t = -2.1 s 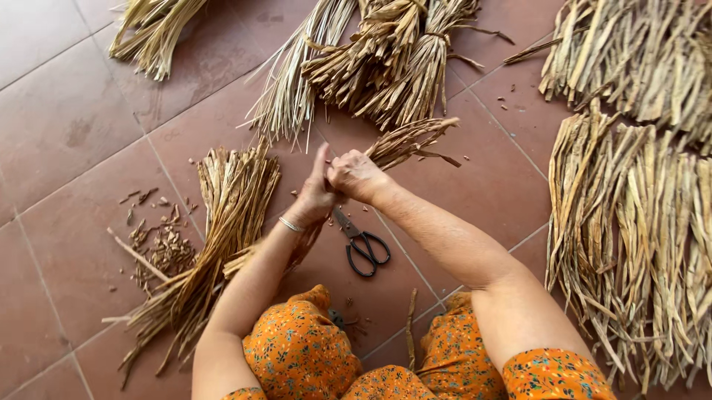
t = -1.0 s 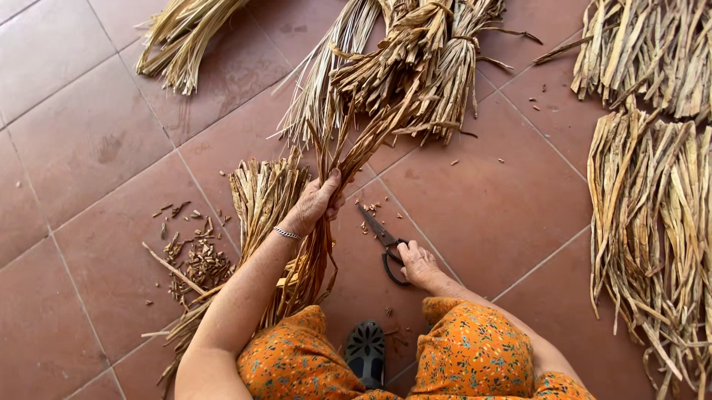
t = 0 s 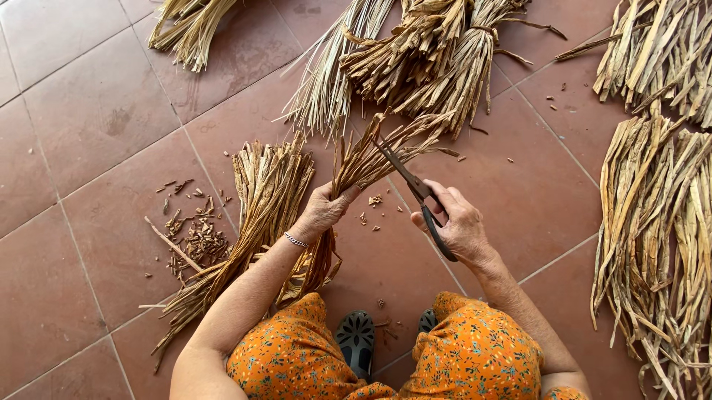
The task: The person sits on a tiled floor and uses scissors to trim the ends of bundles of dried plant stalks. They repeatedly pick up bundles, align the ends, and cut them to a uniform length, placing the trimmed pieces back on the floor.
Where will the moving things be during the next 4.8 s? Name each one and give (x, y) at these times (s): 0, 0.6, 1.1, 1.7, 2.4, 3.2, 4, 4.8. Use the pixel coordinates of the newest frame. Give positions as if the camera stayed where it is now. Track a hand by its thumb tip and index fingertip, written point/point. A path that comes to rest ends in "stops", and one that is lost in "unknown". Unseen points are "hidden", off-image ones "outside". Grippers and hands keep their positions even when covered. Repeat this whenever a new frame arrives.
black-handled scissors: (421, 193) (424, 198) (408, 202) (415, 209) (433, 207) (434, 205) (448, 198) (451, 196)
bundle of dried stalks: (338, 198) (341, 201) (347, 199) (346, 199) (334, 198) (332, 201) (329, 203) (326, 206)
left hand: (358, 189)/(359, 189) (363, 196)/(362, 191) (363, 193)/(356, 187) (363, 192)/(355, 189) (344, 186)/(344, 203) (345, 193)/(349, 194) (346, 198)/(347, 199) (345, 202)/(345, 190)
right hand: (411, 215)/(426, 180) (416, 204)/(419, 189) (401, 224)/(415, 190) (406, 231)/(419, 197) (436, 224)/(423, 203) (435, 215)/(418, 204) (426, 216)/(444, 187) (432, 221)/(447, 188)

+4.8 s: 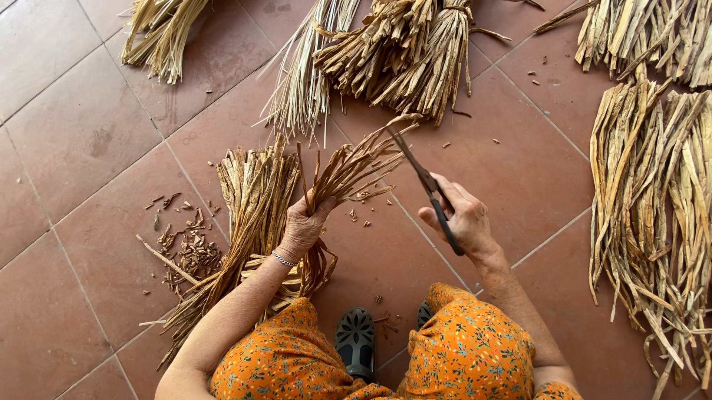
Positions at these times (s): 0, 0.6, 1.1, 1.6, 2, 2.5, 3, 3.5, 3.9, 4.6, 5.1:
black-handled scissors: (431, 188) (412, 203) (415, 198) (425, 196) (432, 185) (414, 195) (432, 198) (424, 218) (415, 209) (435, 213) (406, 210)
bundle of dried stalks: (315, 208) (319, 209) (318, 210) (312, 210) (312, 213) (309, 211) (300, 209) (296, 209) (303, 211) (299, 214) (306, 219)
left hand: (333, 202)/(332, 189) (336, 204)/(332, 186) (337, 207)/(339, 197) (325, 204)/(328, 210) (328, 206)/(331, 208) (325, 202)/(326, 209) (312, 193)/(314, 207) (307, 190)/(309, 204) (318, 196)/(318, 211) (306, 193)/(305, 211) (319, 207)/(315, 226)
right hand: (420, 213)/(434, 177) (437, 202)/(395, 203) (420, 203)/(405, 200) (440, 204)/(414, 191) (437, 190)/(417, 189) (403, 220)/(418, 185) (428, 214)/(424, 200) (424, 233)/(418, 209) (404, 222)/(413, 193) (437, 227)/(422, 210) (413, 228)/(403, 215)

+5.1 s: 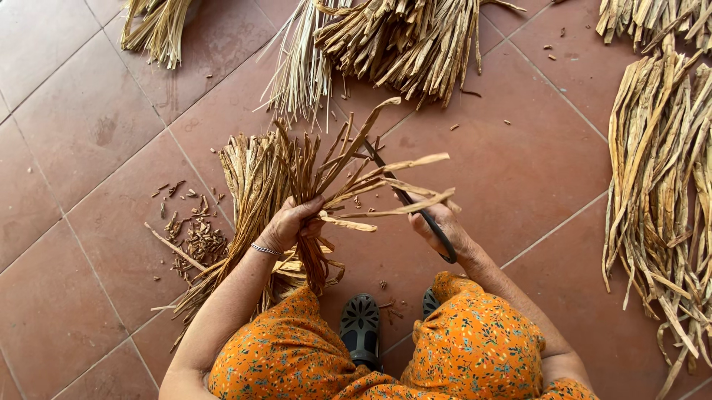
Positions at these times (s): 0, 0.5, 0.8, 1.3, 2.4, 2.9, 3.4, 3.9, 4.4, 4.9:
black-handled scissors: (407, 200) (416, 195) (423, 194) (391, 213) (381, 226) (381, 226) (381, 226) (381, 226) (381, 226) (386, 202)
bundle of dried stalks: (305, 211) (307, 211) (304, 210) (314, 194) (593, 88) (636, 142) (594, 171) (593, 158) (593, 158) hidden
left hand: (319, 198)/(316, 217) (318, 198)/(313, 219) (312, 195)/(323, 212) (334, 188)/(338, 192) (364, 211)/(350, 162) (349, 224)/(346, 196) (341, 231)/(342, 206) (351, 220)/(354, 198) (308, 215)/(305, 199) (273, 207)/(237, 198)
right hand: (415, 218)/(406, 203) (426, 210)/(406, 197) (415, 200)/(411, 193) (399, 237)/(401, 210) (523, 115)/(522, 110) (658, 127)/(653, 126) (622, 190)/(613, 179) (593, 160)/(580, 155) (489, 165)/(481, 163) (402, 229)/(397, 214)

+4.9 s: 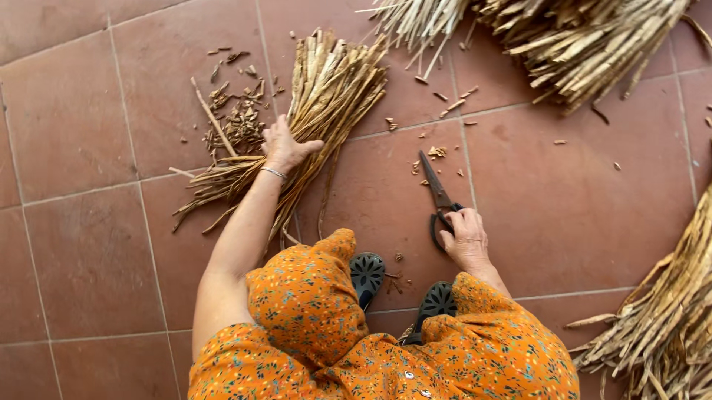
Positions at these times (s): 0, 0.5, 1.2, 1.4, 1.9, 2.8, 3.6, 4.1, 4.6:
black-handled scissors: (443, 201) (435, 204) (516, 291) stops
bundle of dried stalks: (306, 136) (304, 132) (392, 166) (415, 193) (424, 202) (407, 202) (407, 201) (409, 203) (418, 211)
left hand: (321, 146)/(286, 118) (311, 141)/(299, 132) (397, 180)/(398, 161) (420, 219)/(416, 190) (425, 196)/(439, 191) (411, 185)/(416, 180) (413, 187)/(422, 186) (419, 199)/(427, 193) (428, 219)/(434, 209)
right hand: (443, 234)/(447, 217) (445, 238)/(451, 216) (428, 185)/(427, 148) (464, 164)/(456, 145) (445, 187)/(435, 175) (448, 190)/(431, 184) (445, 187)/(430, 176) (437, 188)/(419, 184) (446, 192)/(425, 183)

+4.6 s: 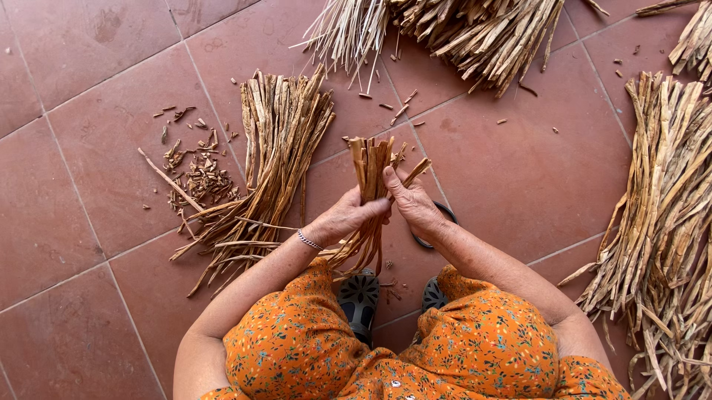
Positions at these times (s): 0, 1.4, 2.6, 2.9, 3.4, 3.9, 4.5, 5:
black-handled scissors: (434, 217) (434, 217) (411, 201) (412, 184) (400, 203) (404, 202) (408, 196) (401, 201)
bundle of dried stalks: (373, 198) (360, 193) (332, 184) (329, 183) (338, 189) (342, 191) stops
left hand: (384, 204)/(388, 193) (374, 190)/(377, 191) (344, 167)/(345, 169) (340, 159)/(341, 171) (352, 169)/(351, 181) (360, 182)/(358, 175) (361, 183)/(361, 182) (360, 181)/(359, 189)
right hand: (390, 172)/(373, 170) (395, 170)/(390, 166) (416, 212)/(416, 196) (427, 189)/(403, 178) (397, 217)/(394, 172) (399, 215)/(394, 175) (403, 204)/(396, 181) (392, 210)/(395, 178)

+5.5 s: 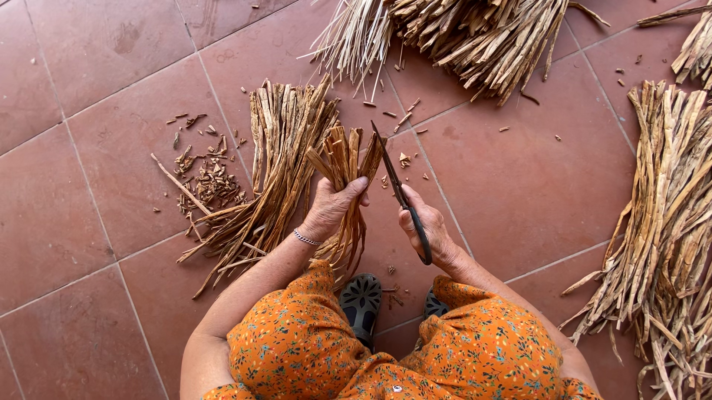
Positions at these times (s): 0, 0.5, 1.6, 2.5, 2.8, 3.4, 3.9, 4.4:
black-handled scissors: (402, 197) (408, 193) (402, 199) (414, 193) (411, 191) (431, 146) (435, 149) (403, 190)
bundle of dried stalks: (349, 193) (350, 194) (352, 188) (355, 198) (359, 203) (373, 208) (365, 205) (348, 188)
left hand: (363, 180)/(366, 181) (360, 179)/(368, 179) (358, 175)/(362, 171) (374, 198)/(365, 161) (372, 204)/(373, 173) (388, 222)/(389, 185) (378, 197)/(384, 193) (356, 171)/(359, 169)
right hand: (400, 213)/(403, 182) (406, 208)/(400, 189) (399, 217)/(403, 188) (411, 208)/(408, 186) (405, 206)/(405, 184) (404, 182)/(421, 147) (411, 176)/(432, 142) (408, 202)/(395, 179)

